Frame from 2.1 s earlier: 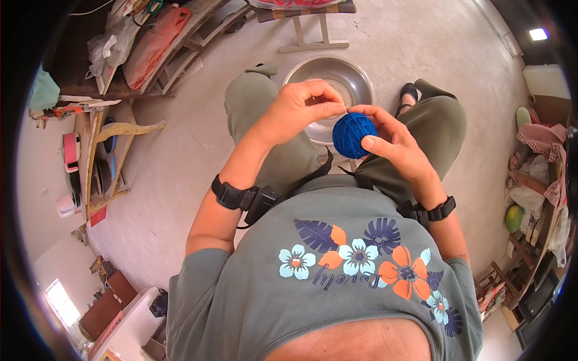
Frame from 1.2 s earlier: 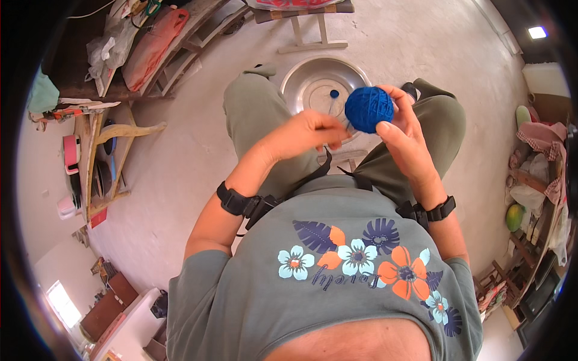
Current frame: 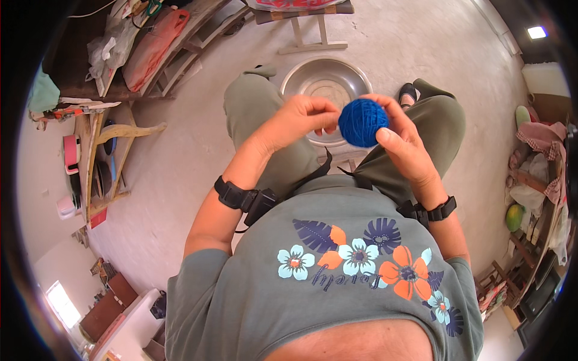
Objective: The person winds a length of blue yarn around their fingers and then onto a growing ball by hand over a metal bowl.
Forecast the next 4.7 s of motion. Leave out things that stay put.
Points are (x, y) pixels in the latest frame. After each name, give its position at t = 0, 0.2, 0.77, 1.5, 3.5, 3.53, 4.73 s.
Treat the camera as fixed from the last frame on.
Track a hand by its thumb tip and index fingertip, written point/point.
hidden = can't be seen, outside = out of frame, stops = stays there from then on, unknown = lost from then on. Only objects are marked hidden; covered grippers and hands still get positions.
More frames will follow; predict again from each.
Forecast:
large blue yarn ball: (363, 123) (360, 114) (369, 107) (365, 108) (359, 114) (358, 117) (358, 127)
small blue yarn ball: (314, 99) (310, 100) (326, 85) (308, 112) (331, 92) (327, 92) (322, 104)
left hand: (341, 120)/(340, 126) (346, 154)/(346, 159) (342, 138)/(345, 141) (345, 151)/(345, 154) (348, 158)/(350, 161) (346, 156)/(348, 157) (342, 148)/(342, 148)
right hand: (377, 131)/(365, 100) (361, 128)/(368, 95) (377, 122)/(370, 88) (367, 119)/(371, 94) (367, 121)/(367, 91) (365, 124)/(364, 94) (357, 135)/(354, 108)

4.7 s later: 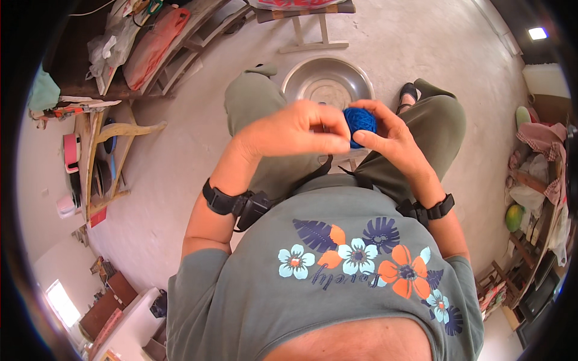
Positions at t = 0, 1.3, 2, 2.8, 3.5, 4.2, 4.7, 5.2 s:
large blue yarn ball: (359, 126) (360, 111) (358, 114) (355, 140) (354, 142) (356, 130) (354, 134) (359, 115)
small blue yarn ball: (322, 103) (309, 114) (335, 106) (322, 126) (317, 143) hidden hidden hidden
left hand: (342, 148)/(342, 147) (347, 152)/(350, 154) (346, 155)/(346, 158) (340, 116)/(339, 115) (343, 114)/(343, 115) (341, 111)/(342, 114) (341, 133)/(341, 132) (345, 152)/(347, 153)
right hand: (358, 134)/(355, 107) (366, 124)/(368, 92) (363, 128)/(365, 96) (363, 144)/(352, 117) (367, 146)/(349, 117) (368, 140)/(355, 104) (359, 141)/(352, 113) (363, 128)/(369, 95)

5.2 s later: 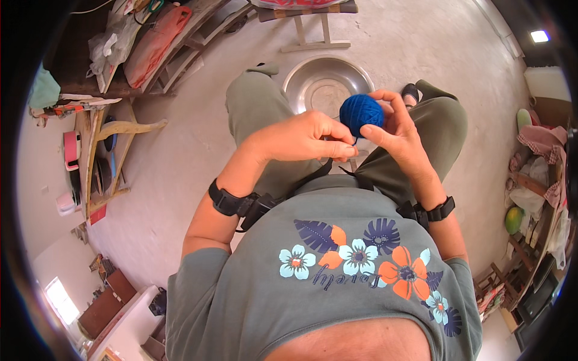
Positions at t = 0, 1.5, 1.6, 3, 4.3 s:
large blue yarn ball: (361, 116) (360, 65) (358, 65) (358, 39) (351, 48)
small blue yarn ball: hidden (327, 127) (328, 124) (301, 28) hidden
left hand: (347, 152)/(348, 153) (343, 97)/(343, 105) (343, 97)/(343, 105) (334, 44)/(333, 52) (332, 34)/(329, 39)
right hand: (365, 128)/(371, 96) (369, 68)/(369, 52) (364, 68)/(368, 50) (378, 28)/(349, 28) (351, 40)/(346, 43)

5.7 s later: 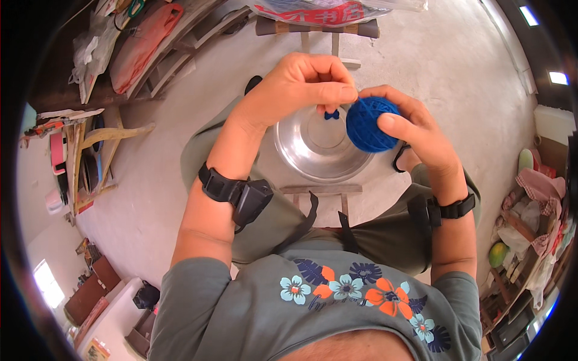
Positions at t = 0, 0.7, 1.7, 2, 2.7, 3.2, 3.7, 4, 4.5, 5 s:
large blue yarn ball: (373, 125) (372, 126) (365, 103) (372, 116) (370, 112) (377, 87) (390, 89) (372, 105) (382, 86) (384, 98)
small blue yarn ball: (331, 115) (327, 104) (306, 141) stops
left hand: (353, 99)/(350, 104) (350, 80)/(345, 88) (354, 83)/(352, 83) (352, 87)/(352, 87) (342, 91)/(348, 101) (357, 139)/(356, 145) (352, 85)/(351, 94) (350, 135)/(348, 136) (360, 140)/(355, 146) (353, 86)/(352, 94)
right hand: (378, 121)/(360, 101) (378, 122)/(361, 101) (373, 108)/(364, 85) (383, 124)/(365, 94) (370, 116)/(362, 89) (382, 100)/(386, 68) (409, 101)/(383, 69) (369, 115)/(371, 82) (392, 99)/(386, 65) (408, 99)/(378, 70)

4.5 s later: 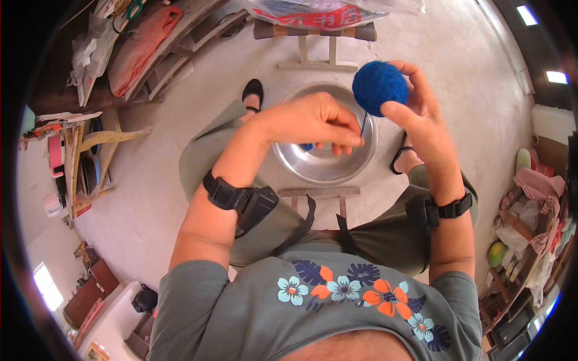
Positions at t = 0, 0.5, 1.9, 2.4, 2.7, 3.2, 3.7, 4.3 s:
large blue yarn ball: (380, 88) (382, 101) (380, 102) (363, 127) (361, 106) (389, 95) (375, 134) (368, 125)
small blue yarn ball: (306, 145) (306, 145) (317, 114) (314, 115) (316, 113) (318, 110) (311, 119) (302, 130)
left hand: (359, 142)/(353, 148) (351, 89)/(350, 97) (351, 90)/(350, 98) (349, 103)/(348, 105) (349, 80)/(345, 85) (347, 91)/(350, 93) (346, 99)/(347, 100) (346, 102)/(349, 107)
right hand: (390, 101)/(383, 68) (406, 102)/(376, 73) (408, 109)/(377, 72) (367, 127)/(360, 97) (381, 114)/(363, 84) (416, 106)/(385, 73) (384, 120)/(365, 104) (378, 120)/(365, 97)

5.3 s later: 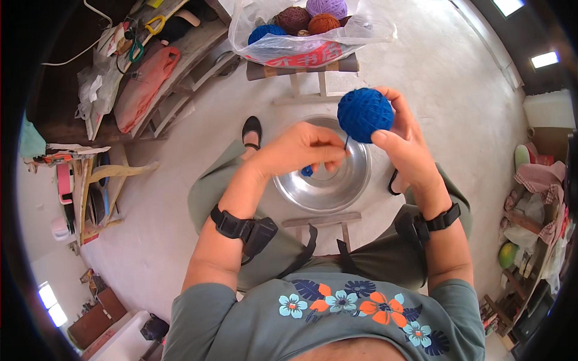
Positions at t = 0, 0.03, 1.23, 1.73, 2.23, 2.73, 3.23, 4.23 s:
large blue yarn ball: (366, 115) (364, 115) (370, 119) (347, 151) (349, 126) (349, 123) stops
small blue yarn ball: (307, 171) (308, 173) (308, 156) (302, 146) stops
left hand: (343, 154)/(344, 158) (342, 160)/(344, 163) (338, 135)/(340, 140) (329, 130)/(328, 130) (319, 107)/(325, 99) (330, 129)/(331, 118) (329, 126)/(328, 115) (299, 108)/(296, 103)
right hand: (380, 134)/(365, 98) (375, 133)/(366, 97) (393, 125)/(367, 99) (356, 162)/(342, 123) (362, 130)/(347, 114) (363, 116)/(348, 115) stops

